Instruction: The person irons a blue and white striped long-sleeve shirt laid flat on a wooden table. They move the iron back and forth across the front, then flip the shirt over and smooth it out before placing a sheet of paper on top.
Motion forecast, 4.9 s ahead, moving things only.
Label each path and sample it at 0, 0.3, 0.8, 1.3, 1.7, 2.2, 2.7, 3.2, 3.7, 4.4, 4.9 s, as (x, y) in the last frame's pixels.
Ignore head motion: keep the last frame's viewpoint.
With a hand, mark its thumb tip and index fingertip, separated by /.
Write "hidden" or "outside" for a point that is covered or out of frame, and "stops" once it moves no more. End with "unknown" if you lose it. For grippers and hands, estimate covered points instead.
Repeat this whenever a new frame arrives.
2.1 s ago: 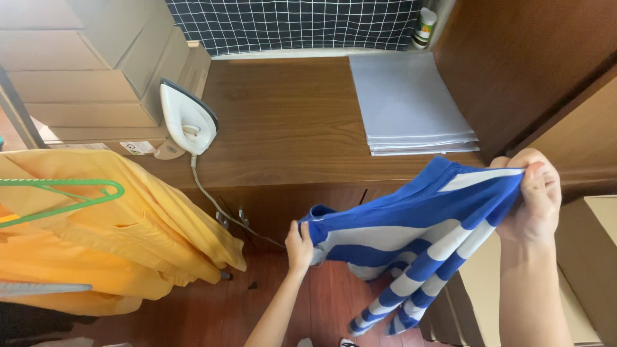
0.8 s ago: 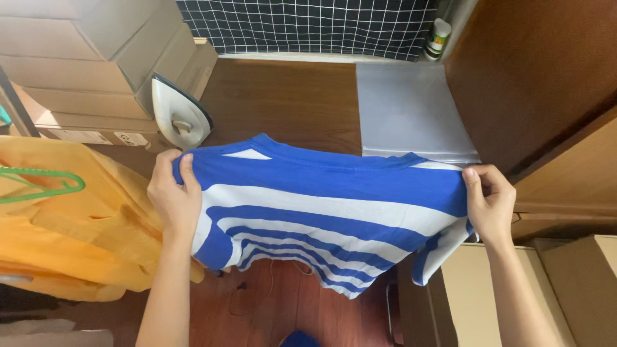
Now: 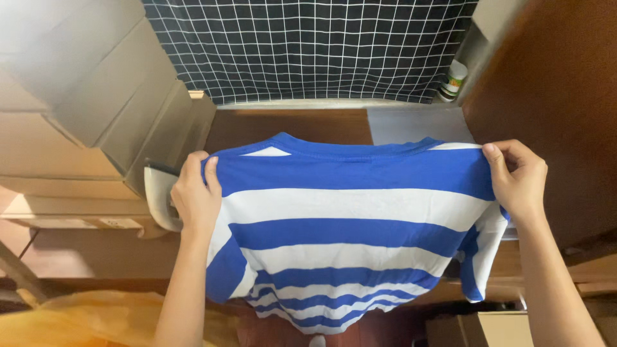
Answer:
blue and white striped shirt: (342, 229) (341, 220) (335, 208) (331, 202) (326, 215) (327, 218) (322, 224) (319, 225) (340, 223) stops
stack of translucent plastic bags: (422, 128) (422, 128) (422, 128) (422, 128) (422, 128) (422, 128) (422, 128) (422, 128) (434, 124) stops
left hand: (211, 160)/(206, 158) (222, 133)/(218, 134) (233, 108)/(229, 110) (251, 110)/(246, 112) (261, 136)/(256, 136) (325, 156)/(316, 144) (325, 158)/(317, 142) (324, 162)/(316, 148) (366, 127)/(367, 116) (392, 130)/(389, 120) (385, 121)/(387, 110)
right hand: (489, 146)/(488, 154) (456, 122)/(455, 128) (429, 105)/(428, 112) (398, 108)/(399, 113) (381, 133)/(385, 138) (426, 148)/(426, 146) (429, 167)/(430, 157) (429, 169)/(429, 158) (455, 195)/(454, 183) (454, 209)/(456, 194) (447, 196)/(449, 182)

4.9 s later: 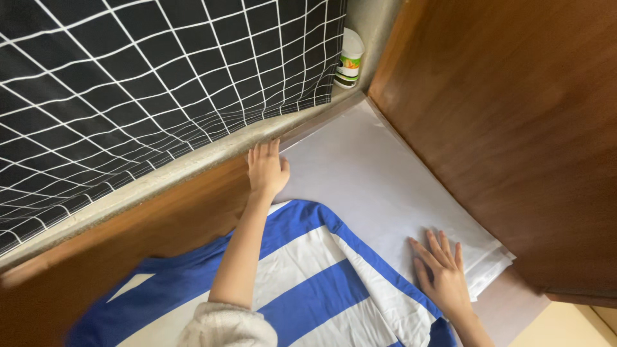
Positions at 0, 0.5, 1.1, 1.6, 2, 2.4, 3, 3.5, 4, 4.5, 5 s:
blue and white striped shirt: (284, 289) (284, 289) (284, 289) (284, 289) (284, 289) (284, 289) (284, 289) (284, 289) (272, 298) (271, 301) (271, 294)
stack of translucent plastic bags: (378, 198) (382, 203) (388, 206) (382, 203) (382, 199) (383, 201) (397, 220) (411, 229) (413, 237) (396, 221) (390, 220)
left hand: (283, 158)/(276, 139) (299, 158)/(292, 148) (295, 150)/(283, 134) (294, 150)/(293, 139) (291, 151)/(290, 139) (295, 150)/(294, 138) (314, 168)/(310, 153) (308, 189)/(295, 163) (237, 298)/(215, 276) (249, 275)/(213, 261) (243, 257)/(207, 242)
right hand: (418, 263)/(411, 241) (441, 285)/(444, 265) (471, 293)/(476, 271) (450, 284)/(445, 266) (444, 278)/(451, 259) (488, 274)/(510, 277) (481, 292)/(495, 294) (526, 305)/(559, 297) (397, 228)/(390, 216) (392, 224)/(381, 206) (395, 230)/(382, 208)

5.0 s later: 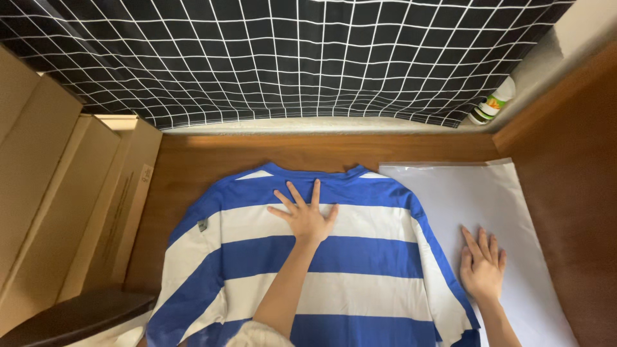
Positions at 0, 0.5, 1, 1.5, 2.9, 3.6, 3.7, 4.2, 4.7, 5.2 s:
blue and white striped shirt: (316, 260) (320, 241) (316, 233) (311, 226) (300, 229) (304, 230) (307, 227) (308, 228) (320, 239) (339, 248)
stack of translucent plastic bags: (468, 241) (471, 229) (470, 230) (491, 272) stops
left hand: (337, 204)/(317, 180) (335, 182)/(314, 160) (333, 168)/(313, 145) (334, 159)/(314, 138) (399, 182)/(395, 161) (408, 184)/(400, 161) (408, 181)/(402, 159) (418, 175)/(411, 154) (360, 193)/(357, 174) (175, 219)/(166, 207)
right hand: (467, 252)/(464, 229) (467, 250)/(466, 227) (468, 249)/(465, 227) (467, 250)/(465, 228) (499, 198)/(501, 197) (510, 171)/(508, 161) (492, 183)/(495, 167) (465, 209)/(468, 187) (464, 204)/(468, 182) (447, 208)/(455, 190)

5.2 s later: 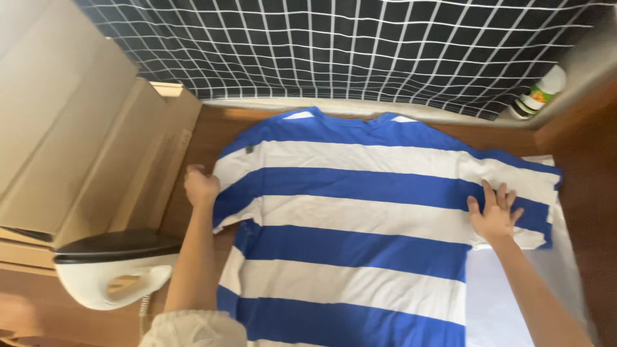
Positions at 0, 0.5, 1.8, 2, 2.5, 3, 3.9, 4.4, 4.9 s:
blue and white striped shirt: (357, 231) (356, 222) (350, 214) (350, 214) (346, 212) (343, 208) (345, 200) (352, 198) (351, 205)
left hand: (207, 180)/(201, 169) (234, 169)/(232, 167) (185, 149)/(177, 154) (174, 153)/(172, 148) (186, 136)/(189, 124) (220, 162)/(203, 153) (219, 161)/(205, 151) (222, 162)/(208, 153) (217, 169)/(202, 158)
right hand: (472, 199)/(484, 182) (465, 202)/(482, 188) (463, 202)/(481, 189) (464, 201)/(481, 188) (463, 204)/(480, 189) (462, 186)/(491, 179) (482, 163)/(508, 159) (486, 159)/(510, 155) (474, 183)/(489, 172)

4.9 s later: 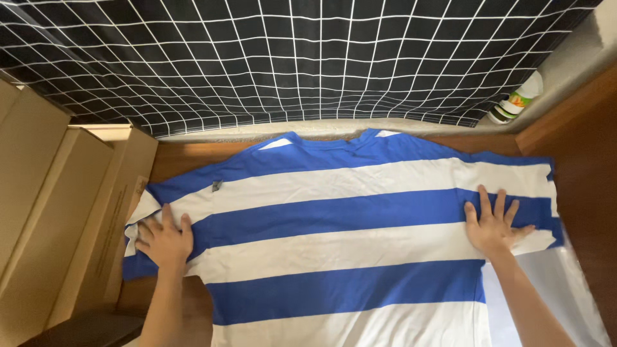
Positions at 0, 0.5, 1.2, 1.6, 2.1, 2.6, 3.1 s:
blue and white striped shirt: (342, 241) (346, 258) (351, 283) (350, 308) (348, 322) (347, 335) (353, 327)
left hand: (185, 218)/(165, 206) (259, 260)/(240, 236) (239, 340)/(229, 315) outside outside outside outside
right hand: (469, 202)/(482, 187) (442, 243)/(452, 219) (430, 294)/(439, 265) (454, 316)/(462, 285) (457, 346)/(462, 319) outside outside/(446, 333)

